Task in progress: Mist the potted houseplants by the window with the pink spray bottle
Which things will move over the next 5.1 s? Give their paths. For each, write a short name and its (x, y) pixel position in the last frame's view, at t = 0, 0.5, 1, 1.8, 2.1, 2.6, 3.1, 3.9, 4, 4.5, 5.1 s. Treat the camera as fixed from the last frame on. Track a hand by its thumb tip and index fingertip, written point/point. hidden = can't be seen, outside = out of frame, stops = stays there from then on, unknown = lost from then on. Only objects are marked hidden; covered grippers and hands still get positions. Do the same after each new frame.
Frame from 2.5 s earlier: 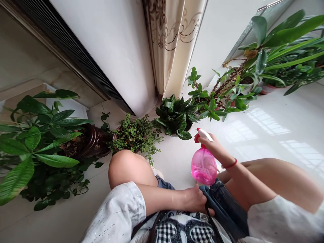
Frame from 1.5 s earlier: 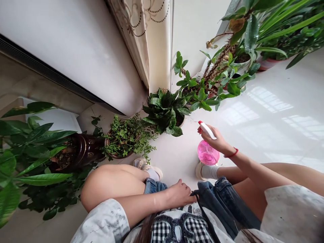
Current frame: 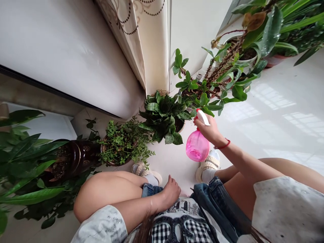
pink spray bottle: (198, 142) (191, 135) (191, 137) (179, 141) (177, 143) (172, 146) (169, 148) (166, 153) (167, 155) (169, 160) (177, 173)
left hand: (177, 192)/(176, 187) (175, 186)/(175, 182) (175, 185)/(174, 181) (176, 189)/(175, 185) (175, 190)/(174, 186) (177, 191)/(175, 188) (175, 190)/(175, 188) (175, 191)/(174, 189) (175, 191)/(174, 189) (177, 194)/(177, 190) (179, 199)/(178, 194)
right hand: (193, 121)/(195, 122) (187, 115)/(187, 116) (184, 119)/(185, 119) (172, 122)/(173, 122) (169, 125)/(170, 125) (164, 128)/(165, 128) (159, 131)/(160, 130) (155, 137)/(158, 137) (155, 137)/(158, 137) (159, 142)/(161, 142) (164, 155)/(165, 155)

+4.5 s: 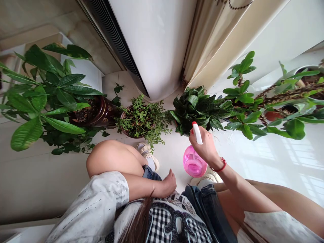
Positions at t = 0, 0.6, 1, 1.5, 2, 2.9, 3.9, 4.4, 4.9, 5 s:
pink spray bottle: (195, 157) (196, 171) (198, 179) (198, 185) (203, 190) (213, 192) (221, 187) (224, 183) stops
left hand: (172, 187)/(172, 183) (172, 192)/(172, 187) (173, 193)/(173, 189) (174, 194)/(174, 190) (173, 192)/(172, 189) (172, 189)/(172, 186) stops
right hand: (191, 135)/(194, 136) (188, 149)/(190, 149) (188, 157)/(190, 157) (187, 161)/(189, 161) (196, 164)/(195, 164) (208, 170)/(208, 170) (221, 164)/(221, 164) (231, 161)/(229, 160) (226, 160)/(223, 158) (224, 160)/(222, 157)

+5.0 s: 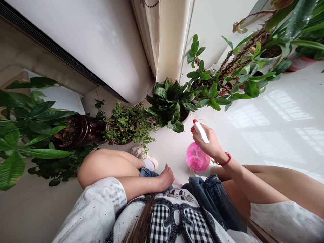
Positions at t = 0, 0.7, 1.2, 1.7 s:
pink spray bottle: (198, 153) (194, 149) (193, 144) (191, 144)
right hand: (194, 135)/(193, 133) (193, 130)/(193, 129) (193, 125)/(194, 125) (192, 125)/(192, 125)

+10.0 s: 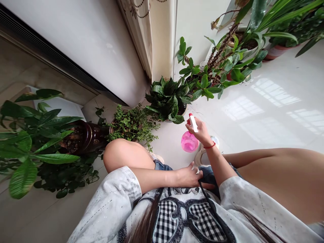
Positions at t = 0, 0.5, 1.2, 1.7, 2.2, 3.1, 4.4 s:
pink spray bottle: (190, 138) (208, 132) (207, 130) (206, 132) (201, 136) (184, 133) (163, 129)
left hand: (199, 182)/(213, 186) (196, 181)/(211, 187) (193, 182)/(205, 183) (191, 180)/(196, 178) (191, 180)/(195, 178) (191, 180)/(193, 178) (193, 180)/(191, 177)
right hand: (185, 124)/(188, 125) (197, 116)/(199, 117) (198, 112)/(199, 114) (198, 113)/(202, 116) (192, 121)/(193, 121) (178, 113)/(181, 116) (162, 109)/(165, 110)

